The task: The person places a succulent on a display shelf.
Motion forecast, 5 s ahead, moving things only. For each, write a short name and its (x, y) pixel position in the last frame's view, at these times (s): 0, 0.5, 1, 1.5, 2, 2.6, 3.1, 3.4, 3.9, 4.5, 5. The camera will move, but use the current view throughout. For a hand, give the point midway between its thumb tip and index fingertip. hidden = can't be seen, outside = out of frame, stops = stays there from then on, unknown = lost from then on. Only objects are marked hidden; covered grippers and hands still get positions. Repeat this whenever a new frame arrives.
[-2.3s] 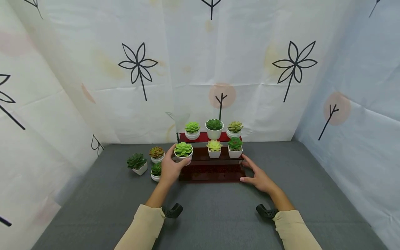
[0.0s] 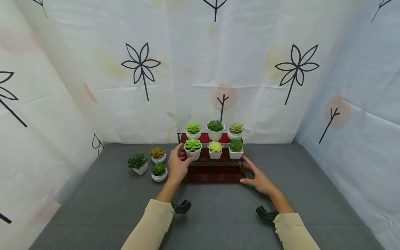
green succulent in ribbed round white pot: (159, 172) (159, 172) (159, 172) (159, 172) (159, 172) (160, 171) (160, 171) (160, 171) (163, 170) (174, 169) (184, 170)
left hand: (187, 151) (181, 154) (173, 159) (164, 163) (160, 166) (156, 170) (157, 173) (157, 172) (162, 171) (173, 169) (182, 171)

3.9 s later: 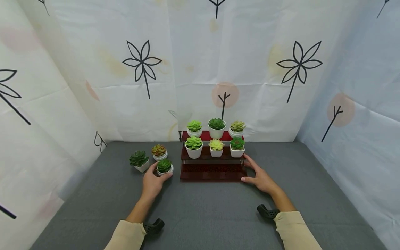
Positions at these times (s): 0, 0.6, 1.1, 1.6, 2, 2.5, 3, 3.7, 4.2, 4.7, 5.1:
green succulent in ribbed round white pot: (164, 168) (175, 167) (185, 168) (186, 168) (188, 168) (197, 169) (212, 168) (220, 168) (224, 168) (230, 167) (233, 167)
left hand: (163, 168) (174, 167) (183, 169) (181, 170) (182, 171) (191, 172) (206, 171) (214, 171) (218, 171) (224, 170) (228, 170)

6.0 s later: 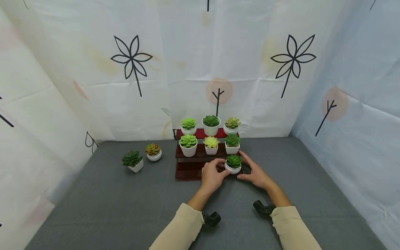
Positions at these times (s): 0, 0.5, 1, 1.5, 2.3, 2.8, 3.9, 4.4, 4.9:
left hand: (228, 167) (223, 168) (209, 168) (190, 165) (163, 169) (149, 171) (126, 169) (126, 166) (127, 166)

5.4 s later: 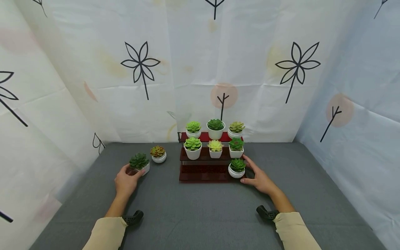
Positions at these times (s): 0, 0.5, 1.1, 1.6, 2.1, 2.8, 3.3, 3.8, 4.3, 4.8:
dark green succulent in square white pot: (140, 164) (144, 167) (153, 170) (161, 172) (168, 169) (182, 168) (188, 168) (190, 169) (196, 168) (205, 168)
left hand: (134, 168) (139, 170) (147, 173) (156, 174) (163, 171) (178, 171) (182, 171) (184, 172) (191, 171) (200, 171)

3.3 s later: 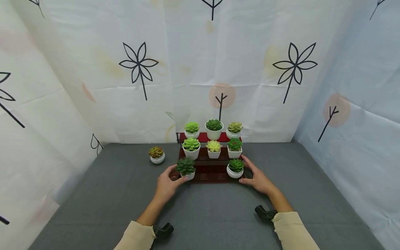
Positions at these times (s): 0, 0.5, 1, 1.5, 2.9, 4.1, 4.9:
dark green succulent in square white pot: (186, 169) (189, 169) (195, 169) (204, 168) (213, 168) stops
left hand: (181, 171) (183, 172) (189, 171) (198, 171) (208, 169) (202, 171) (176, 164)

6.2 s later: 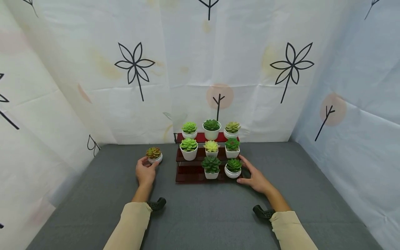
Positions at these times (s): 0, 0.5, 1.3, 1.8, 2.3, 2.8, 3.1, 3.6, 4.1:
yellow-brown succulent in ribbed round white pot: (154, 156) (154, 155) (155, 156) (154, 158) (154, 163) (159, 167) (165, 169) (172, 171) (180, 171)
left hand: (150, 160) (151, 158) (153, 158) (152, 160) (152, 165) (157, 170) (163, 171) (170, 173) (178, 173)

